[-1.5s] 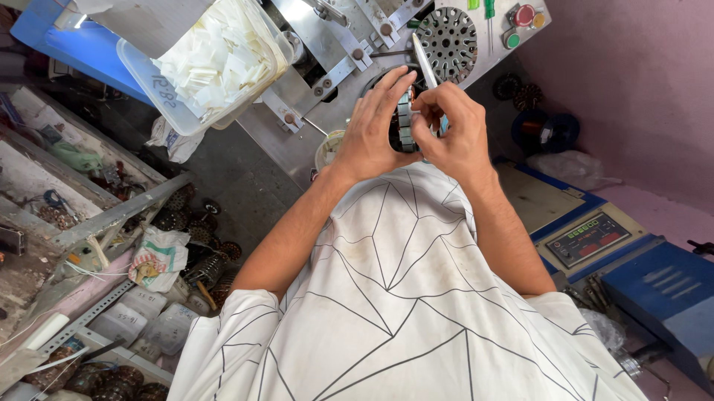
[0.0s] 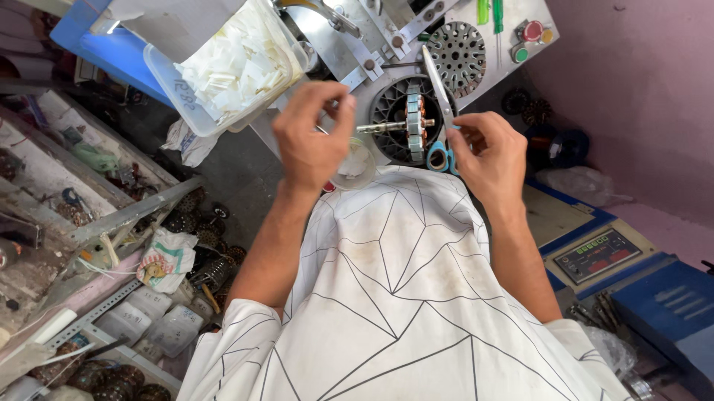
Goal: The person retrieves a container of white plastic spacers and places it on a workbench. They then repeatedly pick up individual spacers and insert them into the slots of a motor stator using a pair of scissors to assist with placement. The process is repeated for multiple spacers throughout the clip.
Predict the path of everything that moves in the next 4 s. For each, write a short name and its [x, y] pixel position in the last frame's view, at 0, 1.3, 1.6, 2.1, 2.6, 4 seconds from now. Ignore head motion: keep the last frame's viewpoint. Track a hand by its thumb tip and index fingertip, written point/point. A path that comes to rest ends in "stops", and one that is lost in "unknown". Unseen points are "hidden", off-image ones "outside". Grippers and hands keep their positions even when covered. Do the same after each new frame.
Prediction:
blue-handled scissors: [447, 114] [468, 115] [467, 121] [421, 152] [419, 150] [467, 99]
white plastic spacer: hidden [313, 75] [357, 76] [396, 68] [392, 70] [442, 159]
left hand: [347, 99]/[345, 91] [315, 81]/[301, 57] [356, 78]/[351, 65] [401, 70]/[400, 52] [398, 73]/[397, 58] [438, 151]/[445, 140]
right hand: [450, 129]/[457, 122] [445, 157]/[472, 144] [460, 160]/[463, 149] [414, 205]/[417, 187] [413, 200]/[418, 188] [451, 162]/[454, 154]

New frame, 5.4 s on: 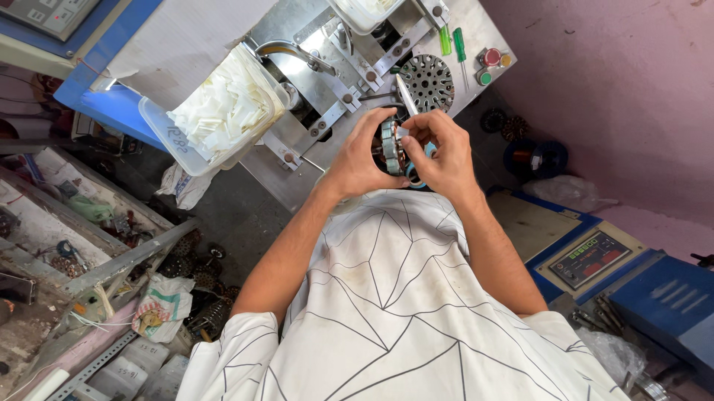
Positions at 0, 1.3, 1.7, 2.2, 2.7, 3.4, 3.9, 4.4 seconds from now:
blue-handled scissors: [413, 109] [413, 109] [413, 109] [410, 141] [416, 145] [419, 142] [427, 155] [412, 171]
motor stator with shaft: [390, 146] [386, 149] [385, 151] [375, 153] stops
white plastic spacer: [402, 134] [393, 149] hidden hidden hidden hidden hidden hidden
white plastic spacer: hidden hidden hidden hidden hidden hidden [250, 134] [361, 109]
left hand: [406, 182]/[394, 108] [381, 155]/[383, 145] [384, 152]/[382, 141] [249, 101]/[243, 86] [224, 93]/[222, 88] [235, 103]/[225, 107] [244, 113]/[235, 116] [363, 114]/[362, 100]
right hand: [406, 139]/[407, 128] [398, 152]/[399, 145] [398, 149]/[400, 143] [426, 168]/[445, 158] [420, 173]/[437, 149] [422, 178]/[439, 162] [427, 191]/[447, 182] [409, 224]/[412, 204]

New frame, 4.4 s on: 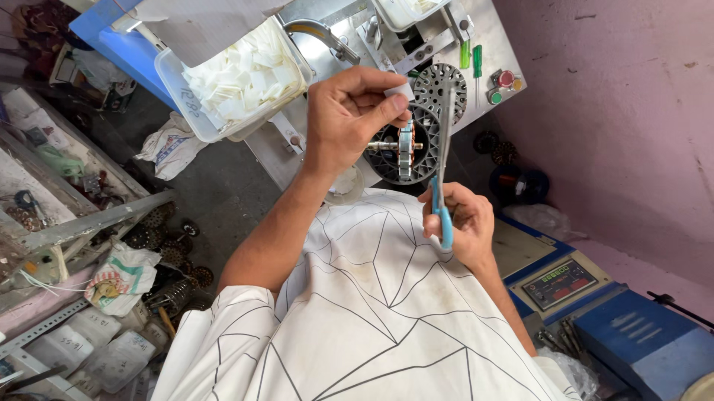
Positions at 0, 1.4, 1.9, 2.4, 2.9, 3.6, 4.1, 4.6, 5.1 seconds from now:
blue-handled scissors: [442, 163] [438, 145] [430, 133] stops
white plastic spacer: [399, 92] [396, 92] [428, 142] [429, 146] [440, 155] [424, 163] [423, 128] [413, 136] [415, 142]
left hand: [400, 98]/[402, 84] [402, 96]/[395, 82] [416, 143]/[423, 137] [420, 144]/[425, 141] [434, 161]/[436, 149] [417, 168]/[418, 164] [419, 178]/[413, 98] [419, 180]/[417, 110] [402, 148]/[402, 136]
right hand: [422, 217]/[424, 199] [425, 188]/[442, 182] [433, 155]/[437, 144] [427, 159]/[440, 149] [446, 155]/[449, 151] [430, 168]/[431, 164] [428, 134]/[433, 122] [419, 140]/[419, 132] [426, 144]/[428, 134]

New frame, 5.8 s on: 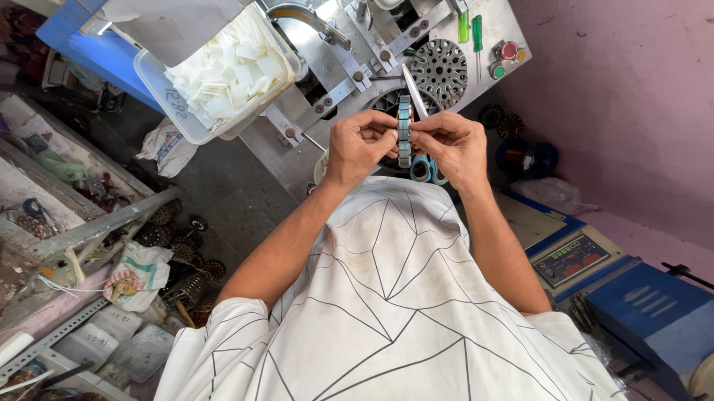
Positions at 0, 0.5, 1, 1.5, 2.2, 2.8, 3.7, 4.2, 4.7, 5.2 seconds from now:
blue-handled scissors: [423, 115] [423, 115] [423, 115] [423, 115] [433, 131] [452, 139] [414, 144] [416, 146] [425, 132] [439, 107]
white plastic spacer: hidden hidden hidden [258, 76] [388, 84] [386, 72] [378, 73] [378, 75] [398, 104] [422, 131]
left hand: [394, 131]/[398, 125] [353, 111]/[353, 103] [261, 81]/[250, 58] [264, 84]/[263, 69] [385, 84]/[377, 73] [392, 74]/[389, 56] [385, 74]/[383, 59] [386, 73]/[383, 61] [391, 97]/[395, 87] [410, 127]/[422, 119]
right hand: [414, 135]/[414, 128] [399, 167]/[405, 160] [362, 316]/[346, 310] [354, 241]/[358, 230] [423, 168]/[446, 153] [436, 188]/[433, 169] [407, 189]/[410, 174] [412, 190]/[413, 176] [418, 168]/[427, 155] [433, 132]/[439, 130]

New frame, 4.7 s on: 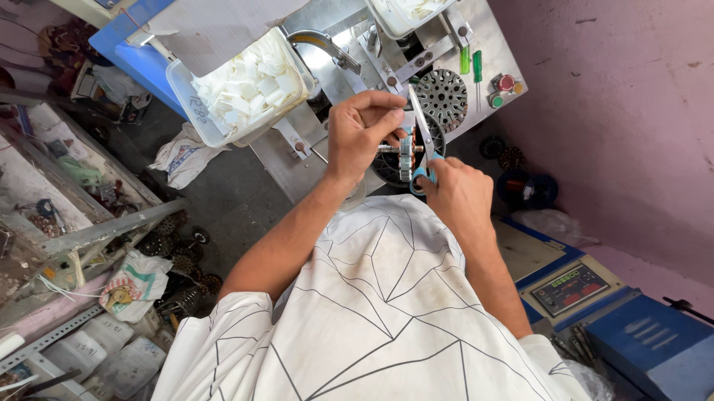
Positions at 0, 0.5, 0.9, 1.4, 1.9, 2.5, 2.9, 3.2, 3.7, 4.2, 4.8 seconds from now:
blue-handled scissors: [430, 146] [443, 117] [443, 117] [443, 117] [443, 117] [443, 117] [443, 117] [443, 117] [443, 117] [431, 144] [463, 153]
white plastic spacer: [406, 119] [427, 143] [438, 148] [430, 161] [430, 129] [422, 137] [420, 144] hidden hidden hidden hidden
left hand: [399, 112]/[403, 104] [416, 139]/[427, 133] [432, 145]/[431, 137] [427, 161]/[422, 161] [426, 182]/[429, 107] [423, 181]/[426, 120] [407, 150]/[408, 138] [404, 147]/[408, 140] [407, 148]/[408, 141] [279, 85]/[263, 71] [298, 87]/[293, 88]
right hand: [422, 182]/[431, 169] [437, 144]/[442, 142] [445, 152]/[447, 150] [434, 162]/[440, 160] [434, 135]/[436, 123] [428, 142]/[429, 136] [428, 145]/[428, 139] [421, 148]/[424, 143] [423, 149]/[423, 143] [431, 181]/[446, 169] [452, 193]/[459, 185]

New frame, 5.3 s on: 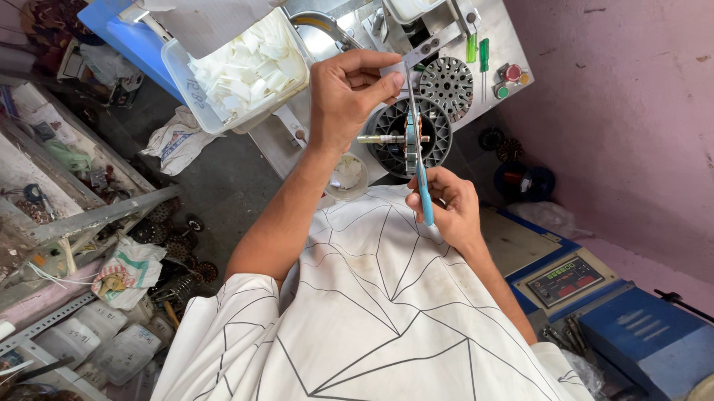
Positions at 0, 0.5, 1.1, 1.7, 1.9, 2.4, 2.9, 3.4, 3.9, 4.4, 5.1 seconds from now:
blue-handled scissors: [418, 150] [417, 147] [420, 146] [434, 126] [436, 116] stops
white plastic spacer: [394, 72] [394, 72] [394, 76] [409, 100] [413, 113] [435, 135] [438, 137] [430, 129] [424, 129] [423, 137] hidden
left hand: [398, 77]/[398, 61] [399, 78]/[399, 58] [401, 81]/[399, 63] [399, 95]/[403, 102] [407, 106]/[407, 112] [430, 132]/[427, 127] [429, 144]/[433, 136] [428, 140]/[427, 126] [428, 168]/[422, 102] [427, 174]/[423, 115] [403, 140]/[405, 134]
right hand: [407, 196]/[412, 189] [405, 194]/[412, 188] [409, 195]/[415, 186] [425, 158]/[444, 145] [428, 146]/[440, 133] [444, 136]/[446, 134] [439, 146]/[444, 144] [435, 138]/[441, 124] [428, 135]/[431, 122] [427, 142]/[429, 133] [419, 141]/[421, 135]

